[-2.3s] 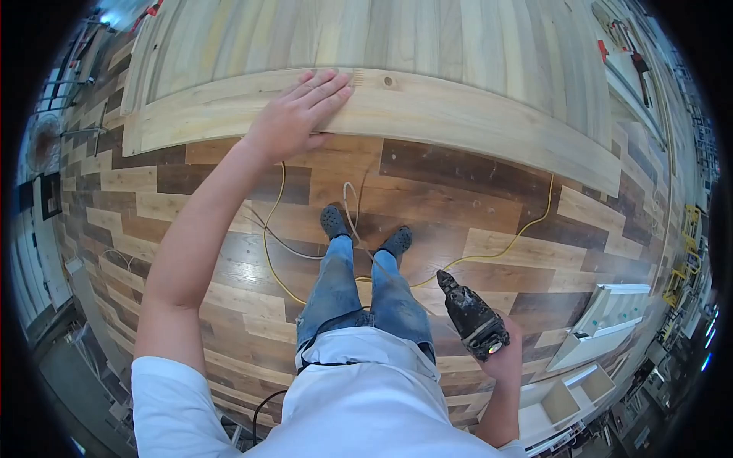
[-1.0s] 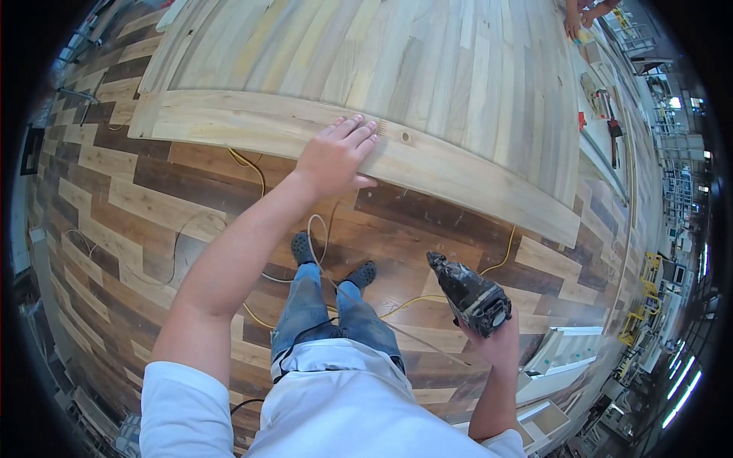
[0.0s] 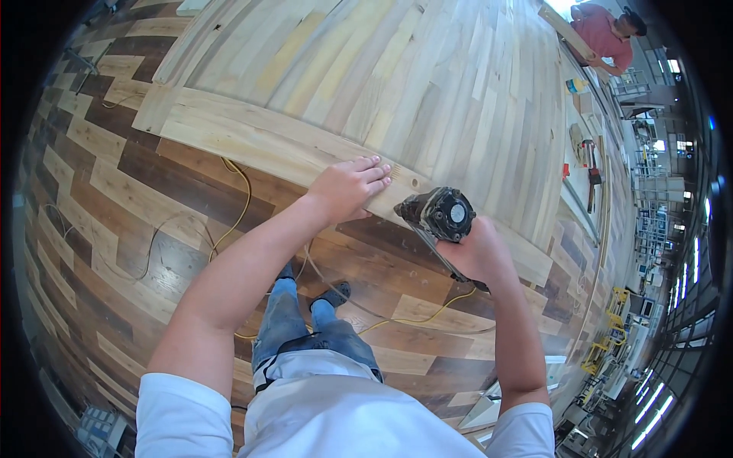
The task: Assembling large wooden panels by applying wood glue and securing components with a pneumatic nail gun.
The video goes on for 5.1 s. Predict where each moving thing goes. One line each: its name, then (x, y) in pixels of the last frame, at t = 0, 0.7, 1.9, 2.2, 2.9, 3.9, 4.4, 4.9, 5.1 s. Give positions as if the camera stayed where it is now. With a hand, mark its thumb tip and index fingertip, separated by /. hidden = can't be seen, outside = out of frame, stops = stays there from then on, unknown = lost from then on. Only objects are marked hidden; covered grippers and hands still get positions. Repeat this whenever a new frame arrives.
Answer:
black pneumatic nail gun: (441, 221) (428, 171) (457, 359) (487, 374) (496, 369) (504, 364) (501, 368) (517, 353) (531, 340)
left hand: (363, 213)/(389, 179) (349, 206)/(363, 157) (426, 261)/(428, 244) (481, 262)/(505, 243) (510, 270)/(535, 254) stops
right hand: (444, 242)/(452, 241) (429, 188)/(436, 189) (445, 373)/(455, 364) (479, 383)/(487, 374) (491, 379)/(498, 369) (499, 374)/(506, 364) (496, 377)/(504, 367) (511, 364)/(518, 354) (524, 351)/(529, 343)

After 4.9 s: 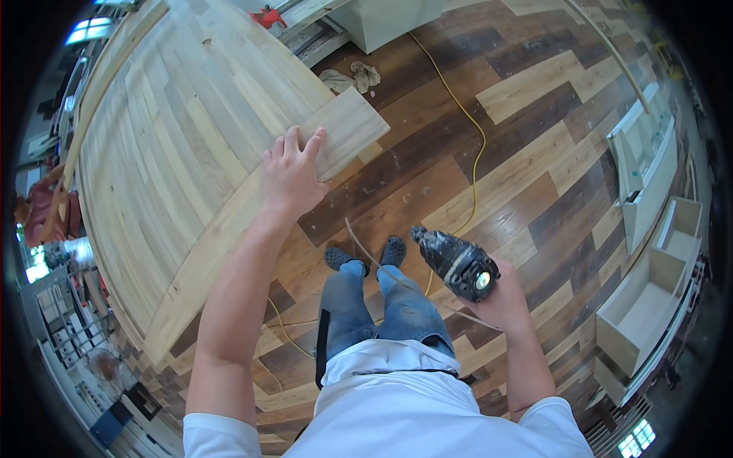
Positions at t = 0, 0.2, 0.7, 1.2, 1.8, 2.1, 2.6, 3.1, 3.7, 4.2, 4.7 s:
black pneumatic nail gun: (458, 263) (451, 231) (387, 134) (353, 99) (442, 119) (507, 154) (467, 113) (394, 110) (367, 80) (344, 139) (319, 146)
left hand: (323, 183)/(321, 132) (325, 185)/(322, 134) (328, 178)/(329, 136) (330, 174)/(327, 141) (355, 172)/(335, 147) (376, 164)/(377, 165) (362, 146)/(371, 148) (363, 149)/(382, 149) (368, 147)/(383, 150) (279, 229)/(283, 222) (290, 220)/(290, 207)
right hand: (460, 290)/(460, 266) (450, 265)/(451, 241) (397, 161)/(395, 150) (362, 119)/(362, 109) (444, 140)/(438, 130) (511, 184)/(499, 152) (474, 146)/(467, 127) (412, 131)/(404, 121) (382, 94)/(377, 88) (368, 157)/(357, 148) (339, 155)/(329, 150)

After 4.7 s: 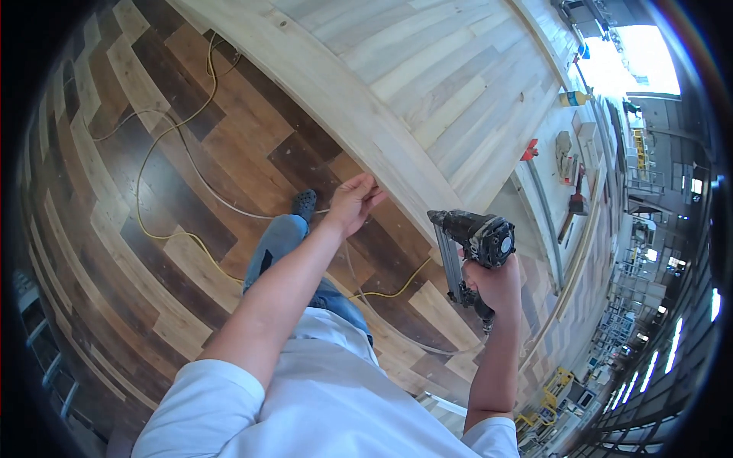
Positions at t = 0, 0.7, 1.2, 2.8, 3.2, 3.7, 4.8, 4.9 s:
black pneumatic nail gun: (473, 244) (472, 203) (393, 125) outside (212, 15) (303, 347) (541, 335) (563, 318)
left hand: (366, 177)/(377, 175) (219, 259)/(221, 261) (209, 254)/(211, 258) (146, 185)/(152, 189) (197, 35)/(209, 41) (195, 13)/(222, 15) (445, 249)/(465, 225) (445, 249)/(462, 225)
right hand: (469, 261)/(468, 249) (470, 223)/(469, 219) (405, 164)/(413, 160) outside (211, 56)/(227, 52) (277, 348)/(293, 349) (527, 335)/(525, 337) (550, 318)/(548, 318)

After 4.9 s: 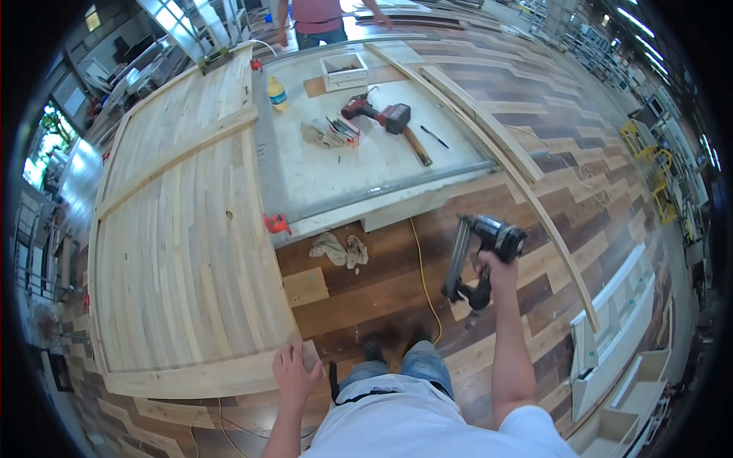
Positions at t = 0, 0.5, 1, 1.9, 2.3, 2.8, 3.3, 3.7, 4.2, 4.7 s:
black pneumatic nail gun: (481, 250) (405, 151) (376, 155) (378, 162) stops
pale wooden plank: (487, 126) (487, 126) (487, 126) (487, 126) (475, 123) (464, 118) (454, 68) (378, 102) (211, 314) (132, 333)
left hand: (317, 367)/(299, 348) (314, 368)/(289, 363) (310, 374)/(287, 369) (303, 368)/(287, 368) (303, 365)/(285, 365) (398, 347)/(380, 351) (433, 378)/(427, 381) (385, 387)/(364, 386) (281, 423)/(248, 417) (157, 406)/(144, 398)
right hand: (481, 255)/(482, 256) (406, 156)/(403, 162) (380, 156)/(376, 164) (419, 175)/(422, 170) (521, 175)/(530, 175) (498, 148)/(497, 151) (479, 116)/(475, 118) (395, 137)/(383, 139) (212, 341)/(212, 329) (123, 344)/(125, 334)

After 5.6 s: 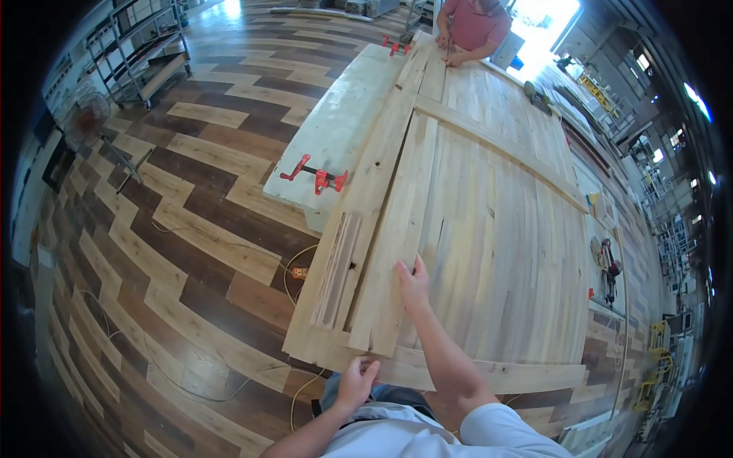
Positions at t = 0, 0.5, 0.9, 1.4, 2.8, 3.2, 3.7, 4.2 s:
pale wooden plank: (397, 223) (396, 227) (397, 227) (399, 222) (377, 202) stops
short plywood strip: (337, 269) (337, 269) (337, 269) (337, 269) (340, 347) (399, 351) (471, 349) (526, 358)
left hand: (374, 361)/(373, 359) (333, 343)/(336, 333) (353, 342)/(357, 328) (353, 341)/(354, 330) (358, 335)/(350, 326) (465, 379)/(465, 365) (474, 359)/(469, 357) (537, 342)/(534, 336)
right hand: (399, 264)/(405, 252) (399, 254)/(402, 249) (393, 261)/(402, 256) (394, 268)/(402, 265) (454, 402)/(460, 389) (492, 444)/(497, 435) (547, 431)/(548, 424) outside

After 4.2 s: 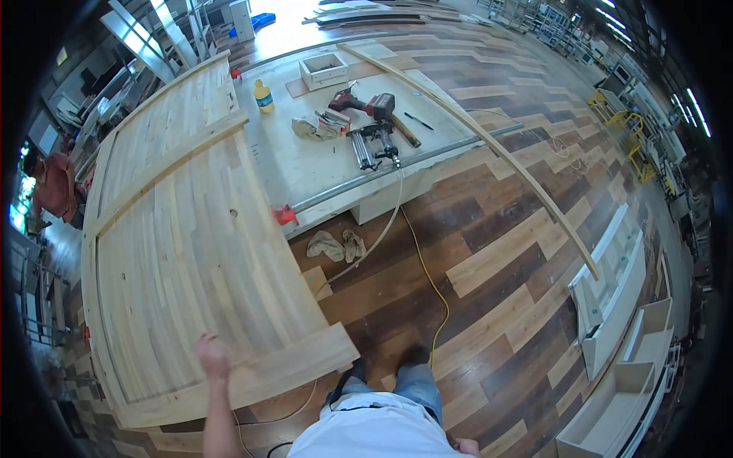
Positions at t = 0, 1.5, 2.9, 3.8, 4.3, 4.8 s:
white box of screws: (323, 70) (323, 70) (302, 122) (300, 130) stops
left hand: (219, 345)/(214, 339) (374, 311)/(365, 316) (448, 300)/(440, 307) (448, 320)/(448, 326) unknown
right hand: (456, 435)/(453, 439) (352, 78)/(355, 87) (315, 100)/(317, 104) (338, 93)/(331, 86) (386, 80)/(389, 71) (406, 78)/(416, 80)

